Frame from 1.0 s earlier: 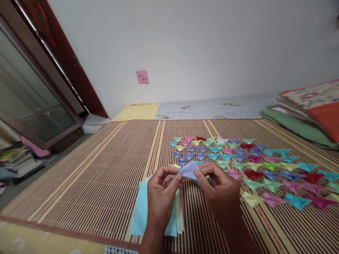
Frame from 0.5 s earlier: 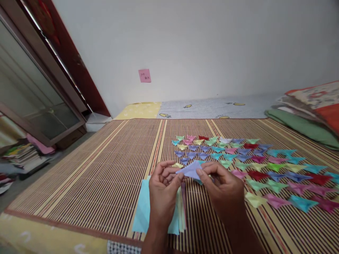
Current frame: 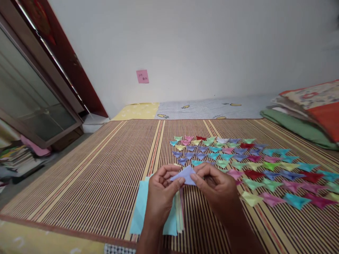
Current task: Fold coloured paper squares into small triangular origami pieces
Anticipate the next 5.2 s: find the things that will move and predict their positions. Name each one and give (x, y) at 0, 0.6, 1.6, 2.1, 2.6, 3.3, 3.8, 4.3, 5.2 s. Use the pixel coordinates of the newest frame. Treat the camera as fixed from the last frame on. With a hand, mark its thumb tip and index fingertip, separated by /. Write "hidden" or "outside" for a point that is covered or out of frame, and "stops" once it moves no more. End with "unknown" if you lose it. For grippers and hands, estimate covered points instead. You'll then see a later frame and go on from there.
lavender origami paper: (185, 176) (184, 180) (181, 174) (184, 175) (184, 188) (195, 185) (190, 181) (192, 179) (191, 177)
left hand: (187, 177)/(180, 171) (189, 179)/(186, 183) (178, 170)/(177, 173) (182, 172)/(180, 176) (192, 181)/(189, 188) (185, 175)/(185, 194) (196, 182)/(195, 183) (193, 179)/(193, 185) (188, 172)/(192, 172)
right hand: (192, 174)/(198, 183) (190, 178)/(196, 187) (190, 172)/(190, 171) (184, 175)/(186, 186) (186, 177)/(187, 181) (192, 171)/(195, 178) (191, 169)/(194, 176) (194, 169)/(196, 176) (193, 166)/(194, 172)

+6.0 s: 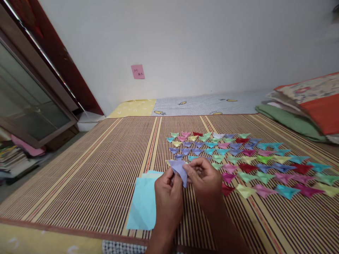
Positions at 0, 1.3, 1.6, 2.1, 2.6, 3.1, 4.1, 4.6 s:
lavender origami paper: (180, 170) (179, 168) (182, 170) (186, 173) (190, 181) (186, 181) (176, 176) (172, 178)
left hand: (182, 169)/(189, 172) (179, 171)/(180, 163) (182, 172)/(183, 171) (184, 176)/(190, 181) (189, 177)/(187, 178) (182, 178)/(186, 176) (176, 174)/(179, 169) (170, 177)/(177, 168)
right hand: (184, 164)/(189, 166) (187, 169)/(183, 166) (187, 166)/(183, 166) (189, 167)/(186, 174) (190, 168)/(191, 176) (185, 166)/(183, 172) (180, 171)/(181, 177) (176, 176)/(173, 183)

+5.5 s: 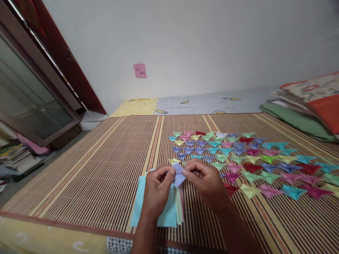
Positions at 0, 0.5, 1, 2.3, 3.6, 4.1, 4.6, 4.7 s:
left hand: (177, 168)/(177, 180) (175, 167)/(176, 178) (182, 172)/(184, 181) (182, 170)/(176, 170) (177, 168)/(176, 169) (177, 166)/(176, 166) (178, 166)/(177, 164) (177, 165)/(177, 164)

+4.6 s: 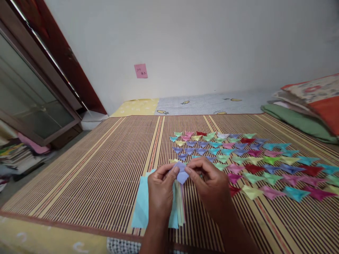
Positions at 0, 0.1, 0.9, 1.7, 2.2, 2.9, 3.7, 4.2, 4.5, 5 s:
lavender origami paper: (182, 174) (181, 174) (182, 176) (181, 172) (181, 173) (187, 180) (185, 177) (185, 177) (184, 168) (181, 167)
left hand: (179, 166)/(179, 165) (179, 165)/(179, 164) (182, 166)/(180, 166) (177, 166)/(176, 165) (177, 166)/(176, 165) (188, 169)/(179, 158) (185, 170)/(183, 175) (187, 177)/(181, 179) (181, 168)/(177, 176) (184, 170)/(178, 169)

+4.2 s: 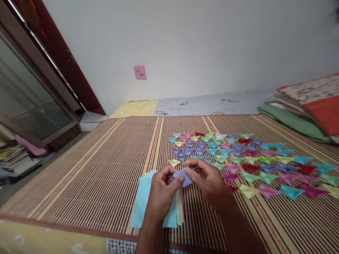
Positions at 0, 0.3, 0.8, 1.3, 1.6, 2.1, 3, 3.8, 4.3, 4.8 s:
lavender origami paper: (183, 177) (183, 168) (179, 167) (179, 170) (178, 169) (180, 169) (180, 163) (179, 167) (179, 169) (181, 173)
left hand: (186, 176)/(180, 179) (180, 168)/(176, 176) (182, 169)/(177, 169) (177, 168)/(178, 168) (178, 169)/(177, 168) (176, 169)/(179, 177) (175, 171)/(178, 164) (176, 169)/(176, 169) (176, 168)/(175, 170) (182, 170)/(179, 172)

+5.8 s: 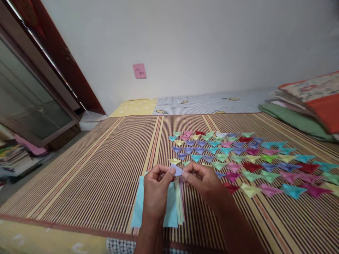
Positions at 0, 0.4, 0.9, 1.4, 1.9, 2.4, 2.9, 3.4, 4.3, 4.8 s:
lavender origami paper: (176, 170) (177, 172) (179, 168) (186, 173) (177, 168) (174, 167) (172, 169) (184, 170) (178, 171) (179, 166)
left hand: (176, 168)/(173, 174) (180, 170)/(175, 174) (179, 169)/(178, 176) (177, 168)/(181, 176) (177, 167)/(177, 176) (175, 168)/(173, 173) (169, 165)/(170, 176) (182, 169)/(181, 171) (177, 171)/(184, 157) (180, 169)/(170, 157)
right hand: (182, 172)/(184, 181) (179, 174)/(182, 181) (182, 169)/(182, 174) (186, 166)/(188, 173) (181, 171)/(184, 178) (180, 171)/(182, 180) (178, 172)/(179, 180) (186, 162)/(186, 173) (182, 166)/(184, 166) (188, 166)/(183, 167)

